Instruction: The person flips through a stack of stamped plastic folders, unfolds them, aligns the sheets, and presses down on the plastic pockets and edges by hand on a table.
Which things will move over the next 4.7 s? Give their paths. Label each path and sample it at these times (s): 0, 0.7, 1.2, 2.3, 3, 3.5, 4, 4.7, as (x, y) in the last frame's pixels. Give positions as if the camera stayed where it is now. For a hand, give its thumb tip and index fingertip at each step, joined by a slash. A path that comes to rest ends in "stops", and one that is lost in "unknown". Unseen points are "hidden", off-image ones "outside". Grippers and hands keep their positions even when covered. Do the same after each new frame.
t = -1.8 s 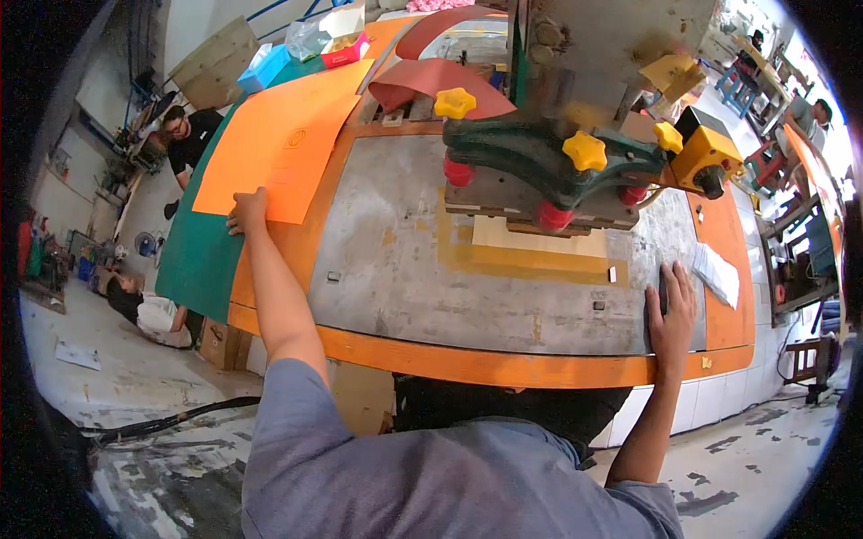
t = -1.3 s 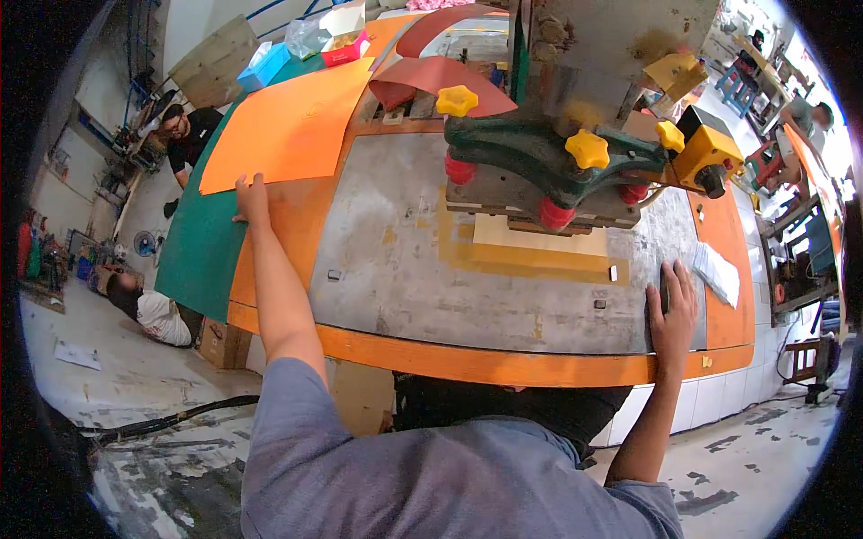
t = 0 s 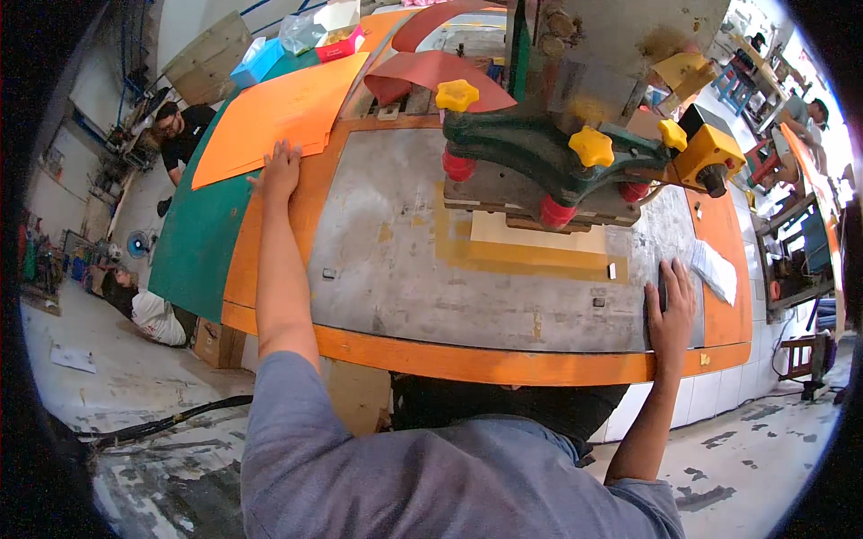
right hand: (653, 286)/(667, 261) (648, 283)/(663, 260) (647, 285)/(662, 263) (645, 283)/(662, 261) (649, 277)/(665, 256) (620, 202)/(640, 181) (652, 199)/(672, 189) (665, 201)/(665, 196)

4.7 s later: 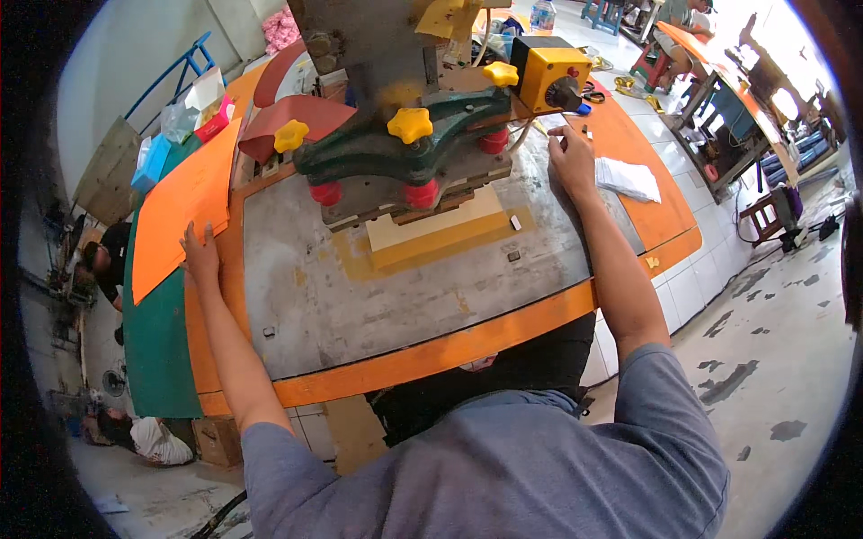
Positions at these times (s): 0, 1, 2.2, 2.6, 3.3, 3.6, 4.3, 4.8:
left hand: (208, 225)/(189, 222) (208, 227)/(196, 225) (203, 229)/(194, 222) (201, 228)/(192, 219) (207, 228)/(196, 219) (205, 229)/(198, 219) (208, 235)/(200, 229) (215, 232)/(211, 233)

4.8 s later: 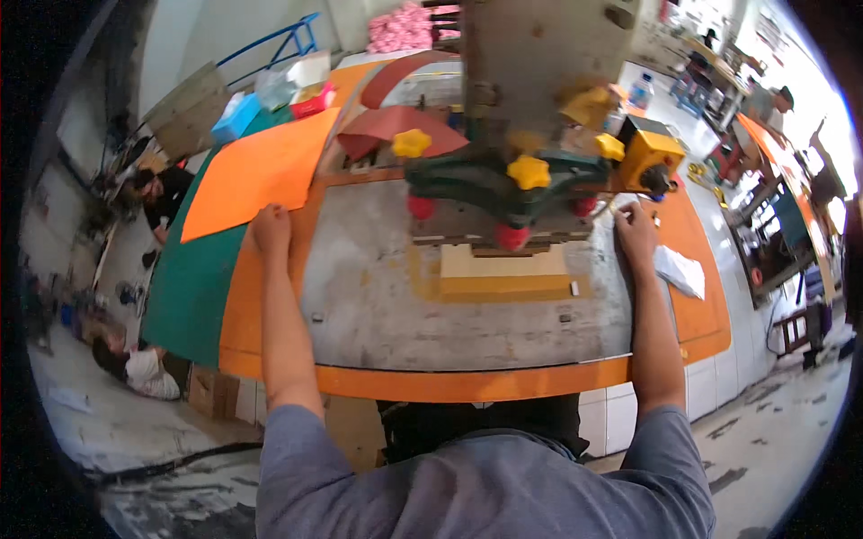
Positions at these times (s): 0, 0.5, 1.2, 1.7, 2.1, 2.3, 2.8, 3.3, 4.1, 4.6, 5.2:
orange plastic folders with gold globe stamp: (259, 172) (259, 172) (250, 173) (254, 172) (248, 171) (262, 169) (262, 167) (250, 171) (259, 238) (295, 277) (324, 299)
small cream-colored strip: (622, 209) (623, 207) (622, 209) (623, 207) (619, 207) (625, 211) (627, 215) (623, 211) (618, 207) (628, 203) (638, 196)
left hand: (281, 207)/(277, 206) (244, 204)/(251, 210) (247, 189)/(264, 180) (252, 183)/(263, 184) (255, 168)/(265, 177) (260, 173)/(264, 177) (261, 180)/(268, 179) (261, 176)/(271, 174) (239, 313)/(250, 294) (303, 362)/(301, 344) (359, 376)/(349, 358)
right hand: (617, 211)/(624, 213) (619, 208)/(625, 209) (614, 208)/(619, 210) (614, 211)/(621, 212) (613, 211)/(618, 211) (614, 212)/(619, 213) (619, 215)/(623, 215) (617, 213)/(621, 212) (614, 211)/(618, 210) (621, 208)/(623, 203) (638, 205)/(639, 199)

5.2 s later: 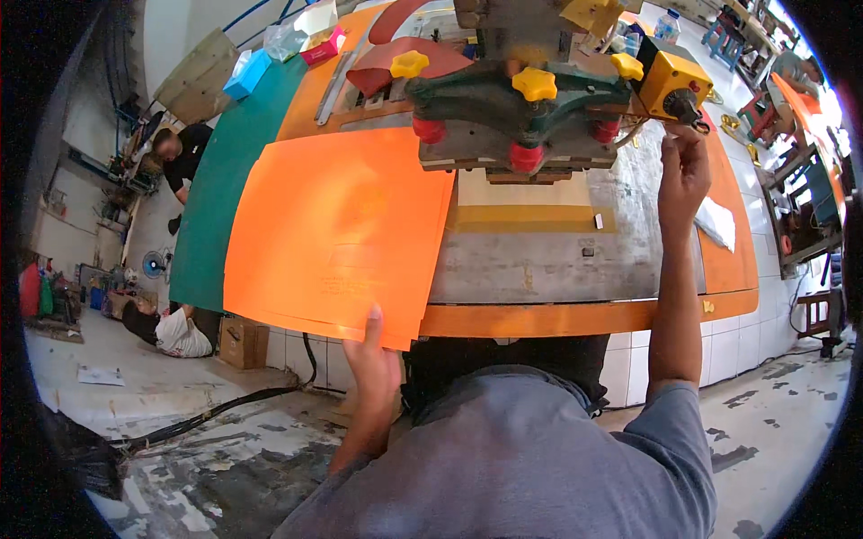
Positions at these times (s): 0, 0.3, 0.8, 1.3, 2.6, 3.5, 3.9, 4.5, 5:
orange plastic folders with gold globe stamp: (340, 232) (343, 232) (359, 243) (350, 241) (363, 244) (400, 245) (404, 244) (386, 241) (393, 243)
small cream-colored strip: (669, 132) (634, 140) stops
left hand: (375, 309)/(366, 291) (378, 313)/(369, 294) (406, 322)/(399, 305) (392, 321)/(398, 302) (417, 324)/(410, 304) (504, 352)/(497, 281) (478, 318)/(480, 284) (379, 266)/(380, 253) (436, 328)/(452, 307)
right hand: (668, 140)/(669, 134) (584, 251)/(580, 243) (446, 271)/(448, 250) (419, 240)/(425, 194) (468, 240)/(463, 227) (543, 276)/(534, 261) (539, 278)/(532, 262) (539, 310)/(546, 271) (541, 316)/(546, 277)

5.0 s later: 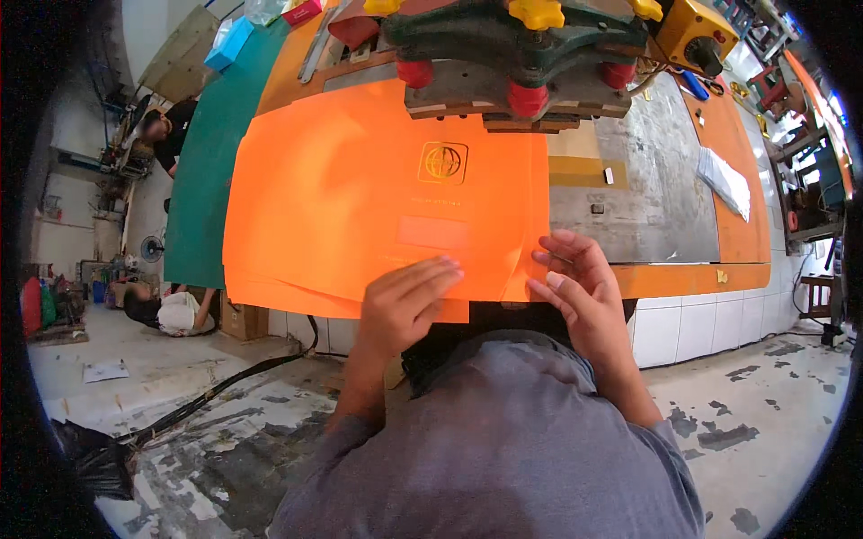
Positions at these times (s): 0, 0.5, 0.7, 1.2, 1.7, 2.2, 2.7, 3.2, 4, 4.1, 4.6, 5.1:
orange plastic folders with gold globe stamp: (382, 199) (382, 189) (373, 186) (383, 187) (370, 185) (403, 189) (389, 189) (374, 205) (255, 216) (249, 214) (226, 206) (227, 195)
stack of orange plastic folders with gold text: hidden hidden hidden hidden hidden hidden hidden hidden (348, 203) (348, 203) (331, 212) (334, 204)
left hand: (432, 291)/(449, 268) (401, 251)/(397, 237) (369, 241)/(364, 233) (381, 232)/(376, 207) (358, 218)/(356, 193) (429, 264)/(463, 233) (440, 337)/(450, 326) (314, 263)/(323, 242) (204, 269)/(206, 261) (208, 261)/(211, 255) (199, 251)/(200, 246) (279, 258)/(258, 228)
right hand: (547, 278)/(552, 235) (556, 272)/(559, 230) (552, 265)/(553, 227) (504, 248)/(494, 215) (552, 235)/(538, 208) (578, 243)/(570, 218) (526, 245)/(524, 210) (493, 289)/(488, 259) (489, 293)/(478, 267) (483, 293)/(473, 263) (464, 320)/(442, 279) (440, 266)/(428, 254)

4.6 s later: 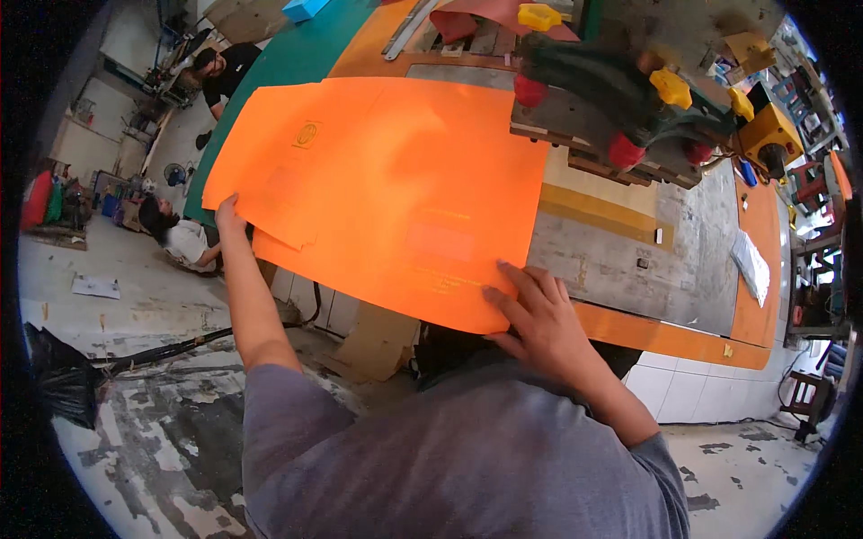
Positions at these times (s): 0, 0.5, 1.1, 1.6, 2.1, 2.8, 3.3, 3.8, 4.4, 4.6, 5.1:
stack of orange plastic folders with gold text: (405, 195) (415, 189) (419, 192) (425, 189) (427, 191) (422, 190) (423, 191) (422, 184) (401, 197) (394, 191) (432, 197)
orange plastic folder sheets with gold text: hidden hidden hidden hidden hidden (484, 287) (498, 254) (495, 245) (463, 218) (472, 221) (610, 267)
left hand: (234, 191)/(237, 187) (337, 225)/(321, 188) (478, 292)/(481, 240) (466, 256)/(483, 232) (460, 263)/(480, 246) (452, 260)/(477, 240) (438, 250)/(439, 232) (387, 241)/(388, 220) (474, 328)/(500, 315) (467, 340)/(501, 319) (466, 331)/(496, 313)
right hand: (498, 333)/(492, 290) (499, 278)/(493, 264) (512, 290)/(515, 253) (513, 300)/(525, 268) (493, 348)/(486, 326) (502, 271)/(506, 254) (538, 287)/(545, 272) (539, 299)/(558, 261) (552, 284)/(541, 274) (562, 295)/(558, 266) (699, 331)/(700, 307)

